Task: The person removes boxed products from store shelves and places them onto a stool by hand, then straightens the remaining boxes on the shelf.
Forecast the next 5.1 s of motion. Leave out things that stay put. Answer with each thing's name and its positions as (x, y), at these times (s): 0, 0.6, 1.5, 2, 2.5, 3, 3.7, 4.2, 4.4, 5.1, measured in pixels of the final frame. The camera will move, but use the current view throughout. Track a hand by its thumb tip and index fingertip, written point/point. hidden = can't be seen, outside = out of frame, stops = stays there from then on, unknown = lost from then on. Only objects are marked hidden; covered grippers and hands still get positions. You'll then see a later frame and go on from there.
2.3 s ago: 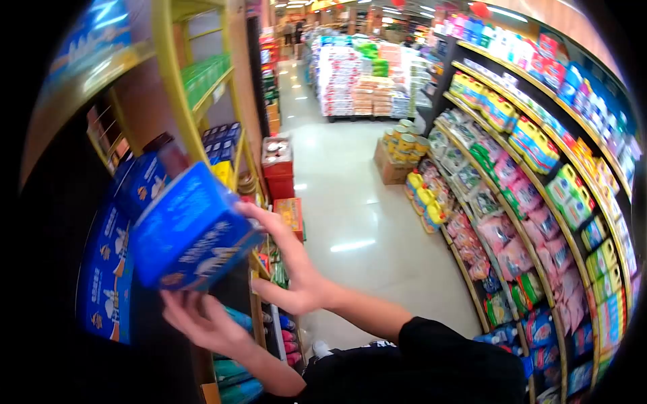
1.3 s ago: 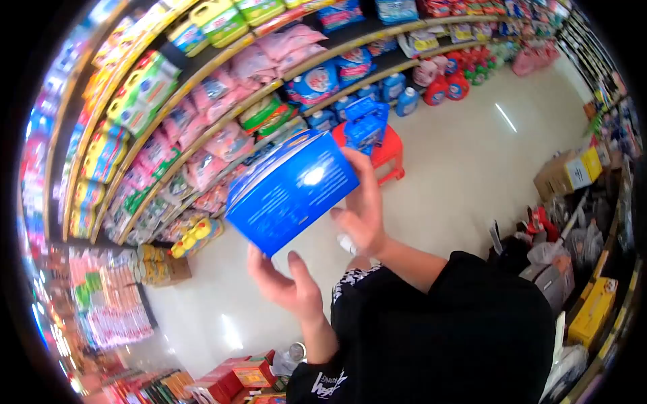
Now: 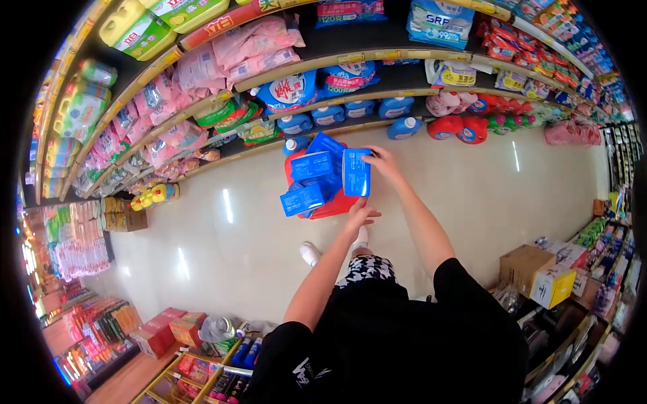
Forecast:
blue mosquito repellent box: (356, 172) (347, 162) stops
left hand: (373, 208)/(368, 196) (362, 207)/(360, 198) (250, 365)/(251, 358) (245, 388)/(244, 384) outside outside outside outside outside outside
right hand: (363, 159)/(361, 149) (361, 142)/(365, 129) (256, 293)/(259, 288) (208, 343)/(211, 339) outside outside outside outside outside outside

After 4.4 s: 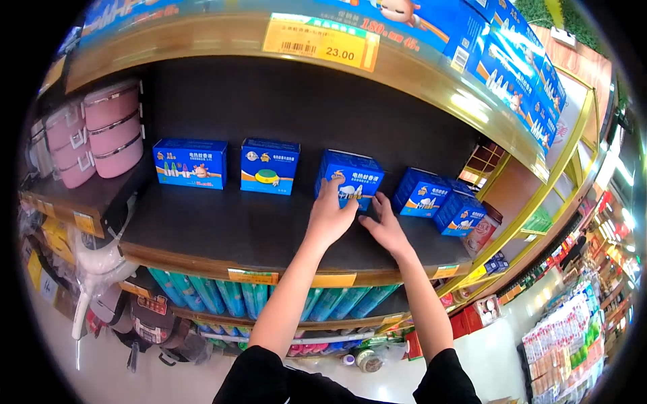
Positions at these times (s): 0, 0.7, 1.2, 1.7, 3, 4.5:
left hand: (351, 200)/(341, 178) (417, 219)/(407, 194) (433, 205)/(414, 183) (429, 198)/(413, 173) unknown
right hand: (361, 218)/(378, 193) (424, 207)/(437, 198) (430, 209)/(441, 202) (441, 212)/(447, 202) unknown

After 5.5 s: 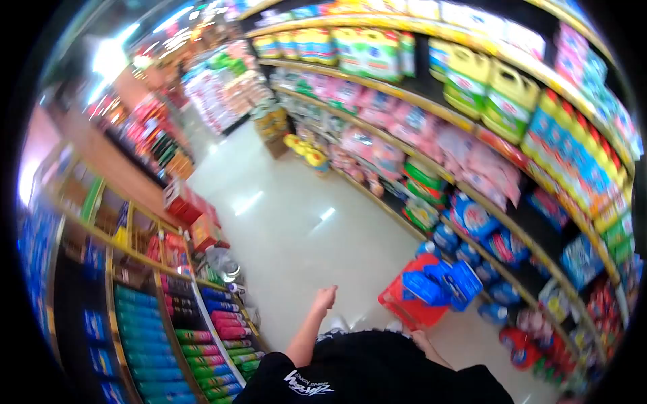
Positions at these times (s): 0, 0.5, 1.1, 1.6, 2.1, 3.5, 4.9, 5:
left hand: (336, 286)/(331, 296) (274, 284)/(274, 296) (212, 313)/(220, 318) (174, 274)/(180, 282) (125, 259)/(131, 264) (97, 254)/(90, 259) stops
right hand: (411, 333)/(409, 336) (363, 315)/(364, 315) (300, 300)/(304, 300) (246, 265)/(249, 265) (156, 239)/(156, 240) (93, 256)/(88, 246) (93, 251)/(90, 242) (93, 251)/(90, 242)

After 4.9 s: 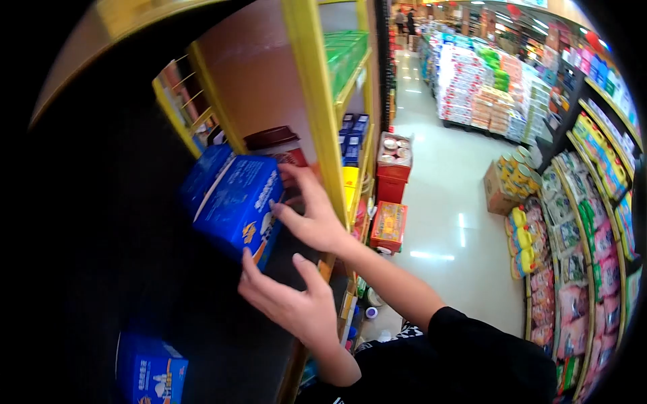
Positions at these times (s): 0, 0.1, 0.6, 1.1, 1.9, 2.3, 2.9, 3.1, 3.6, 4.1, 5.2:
blue mosquito repellent box: (241, 207) (241, 208) (242, 209) (250, 213) (251, 227) (425, 249) (591, 344) hidden hidden hidden outside
left hand: (296, 259)/(247, 250) (293, 260)/(246, 250) (289, 260)/(236, 254) (283, 268)/(245, 255) (275, 305)/(234, 294) (423, 327)/(377, 296) (584, 368)/(589, 349) unknown
right hand: (276, 208)/(283, 168) (277, 207)/(282, 165) (279, 209)/(286, 163) (290, 214)/(293, 164) (334, 256)/(337, 180) (488, 321)/(533, 272) unknown

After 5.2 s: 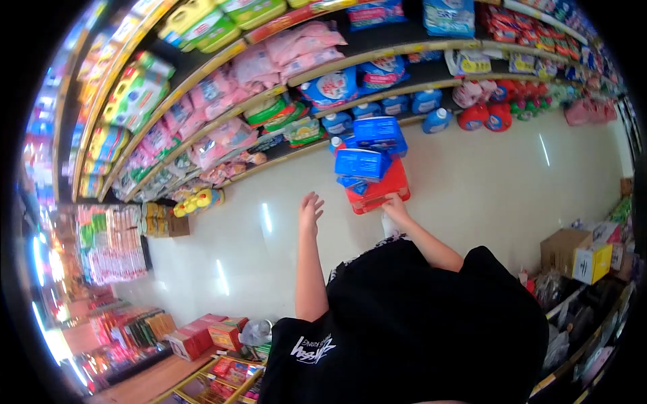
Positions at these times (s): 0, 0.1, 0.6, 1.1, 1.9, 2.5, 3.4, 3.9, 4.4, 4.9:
left hand: (315, 196)/(314, 192) (299, 212)/(301, 207) (247, 327)/(248, 321) (263, 383)/(262, 380) outside outside outside outside outside outside
right hand: (382, 204)/(384, 195) (376, 215)/(377, 209) (325, 263)/(325, 262) (278, 327)/(279, 326) outside outside outside outside outside outside

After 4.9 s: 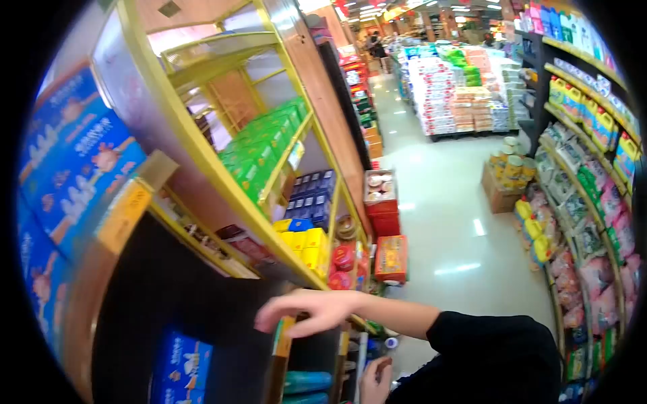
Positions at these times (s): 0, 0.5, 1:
left hand: (386, 369)/(384, 361) (445, 280)/(437, 274) (486, 217)/(482, 214)
right hand: (289, 336)/(261, 323) (456, 245)/(448, 242) (494, 185)/(489, 184)

